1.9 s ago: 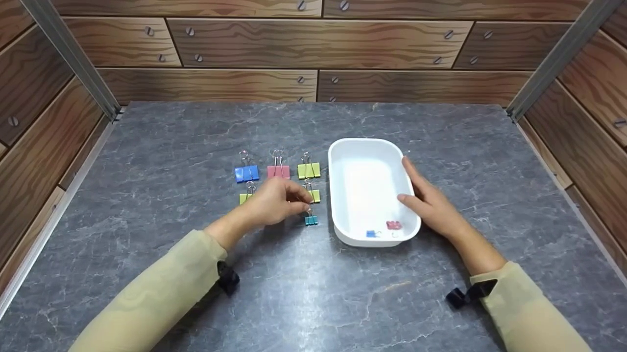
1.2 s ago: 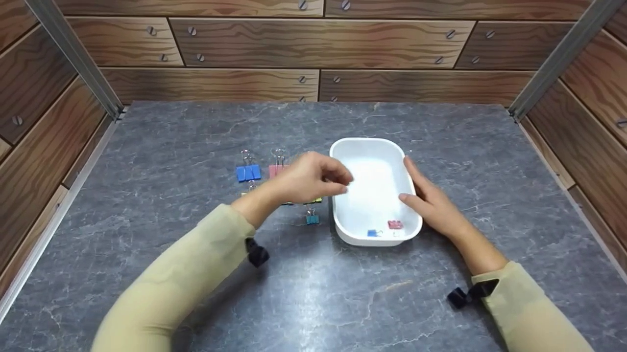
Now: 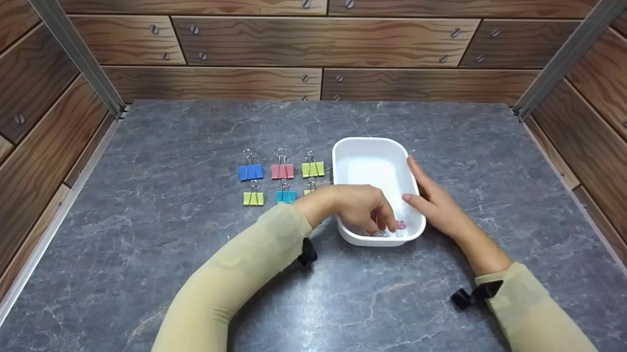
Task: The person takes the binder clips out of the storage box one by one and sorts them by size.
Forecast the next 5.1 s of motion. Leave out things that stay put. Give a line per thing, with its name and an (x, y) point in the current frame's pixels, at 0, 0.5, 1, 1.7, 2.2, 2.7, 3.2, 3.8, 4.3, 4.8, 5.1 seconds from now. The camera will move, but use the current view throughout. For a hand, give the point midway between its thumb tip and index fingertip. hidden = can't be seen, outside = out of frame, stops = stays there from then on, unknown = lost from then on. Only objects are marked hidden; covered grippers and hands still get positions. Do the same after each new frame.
small blue binder clip: hidden hidden hidden (382, 226) (379, 203) (349, 178) (322, 179) (294, 196) (286, 209) (286, 219) (286, 219)
left hand: (392, 236) (390, 239) (391, 238) (397, 225) (393, 201) (362, 176) (334, 176) (307, 193) (299, 205) (299, 215) (301, 215)

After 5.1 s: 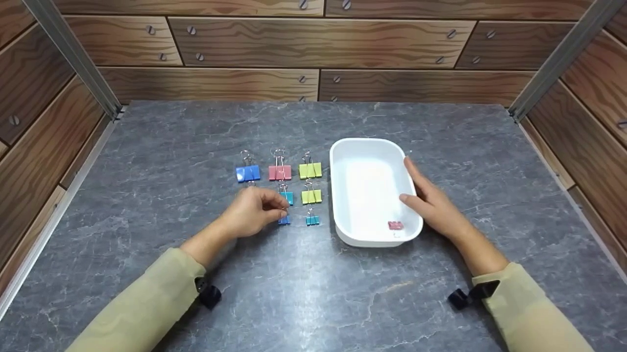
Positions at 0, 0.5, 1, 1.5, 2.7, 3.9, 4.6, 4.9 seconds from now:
left hand: (298, 216) (297, 215) (296, 211) (332, 196) (402, 232) (406, 234) (404, 232) (402, 224)

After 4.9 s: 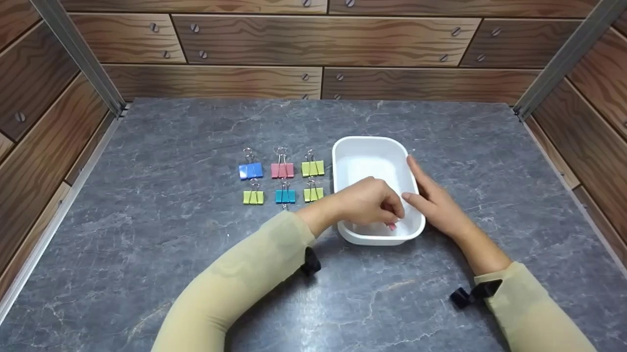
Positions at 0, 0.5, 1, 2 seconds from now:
small pink binder clip: (391, 226) (361, 203) (312, 198) (262, 216)
left hand: (404, 223) (375, 198) (326, 194) (276, 210)

